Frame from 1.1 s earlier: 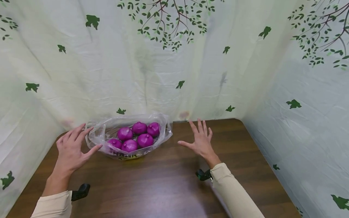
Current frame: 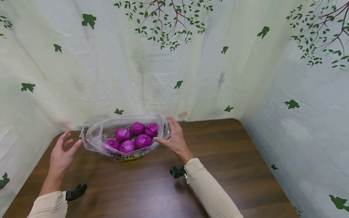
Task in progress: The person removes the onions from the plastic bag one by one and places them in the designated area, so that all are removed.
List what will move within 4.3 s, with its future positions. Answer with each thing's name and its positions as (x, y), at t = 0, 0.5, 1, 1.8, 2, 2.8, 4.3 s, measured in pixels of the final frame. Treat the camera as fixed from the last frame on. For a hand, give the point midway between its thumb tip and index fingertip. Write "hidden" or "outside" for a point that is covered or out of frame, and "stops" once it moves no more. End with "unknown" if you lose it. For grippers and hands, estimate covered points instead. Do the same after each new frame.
left hand: (71, 135) (80, 139) (79, 140) (81, 142) stops
right hand: (155, 127) (147, 127) (139, 129) (138, 133) (137, 134) (138, 139) (136, 139)

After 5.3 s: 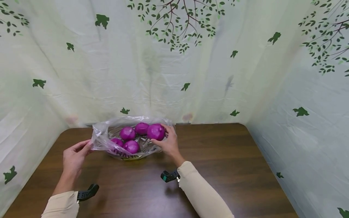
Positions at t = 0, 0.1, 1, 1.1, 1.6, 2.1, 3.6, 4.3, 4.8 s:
purple onion: (156, 132) (159, 132) (184, 130) (185, 130) (188, 137) (184, 148) stops
right hand: (151, 132) (154, 131) (180, 129) (181, 130) (182, 137) (178, 148) (178, 149) (180, 142) (165, 134)

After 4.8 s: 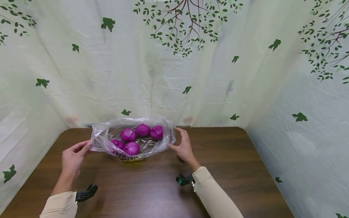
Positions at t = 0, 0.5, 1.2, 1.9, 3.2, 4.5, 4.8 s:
purple onion: (131, 148) (131, 148) (131, 148) (130, 150) (135, 145) (174, 140) (182, 141)
right hand: (166, 136) (143, 136) (128, 143) (125, 148) (130, 145) (169, 141) (177, 141)

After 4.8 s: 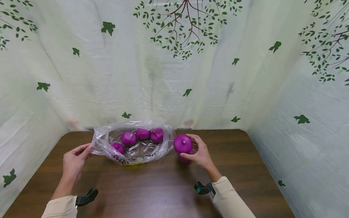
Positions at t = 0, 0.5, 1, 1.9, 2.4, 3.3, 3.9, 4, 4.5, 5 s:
purple onion: (183, 144) (192, 149) (198, 149) (203, 151) stops
right hand: (178, 144) (188, 149) (194, 148) (198, 150) (198, 152) (198, 153) (199, 153) (199, 152) (200, 145) (181, 137)

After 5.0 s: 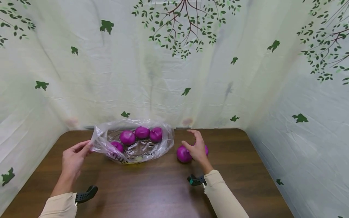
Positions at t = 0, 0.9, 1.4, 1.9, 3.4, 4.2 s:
left hand: (88, 142) (88, 144) (85, 144) (84, 145) (80, 148) (78, 149)
right hand: (180, 136) (135, 140) (125, 143) (117, 145) (108, 149) (109, 152)

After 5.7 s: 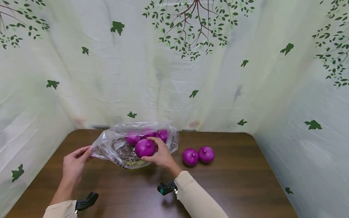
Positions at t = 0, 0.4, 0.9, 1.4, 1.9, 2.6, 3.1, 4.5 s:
purple onion: (145, 148) (157, 146) (175, 141) (195, 141) (210, 142) (224, 146) (226, 152) (223, 155)
right hand: (139, 148) (151, 146) (170, 142) (190, 141) (206, 141) (218, 146) (221, 151) (217, 154)

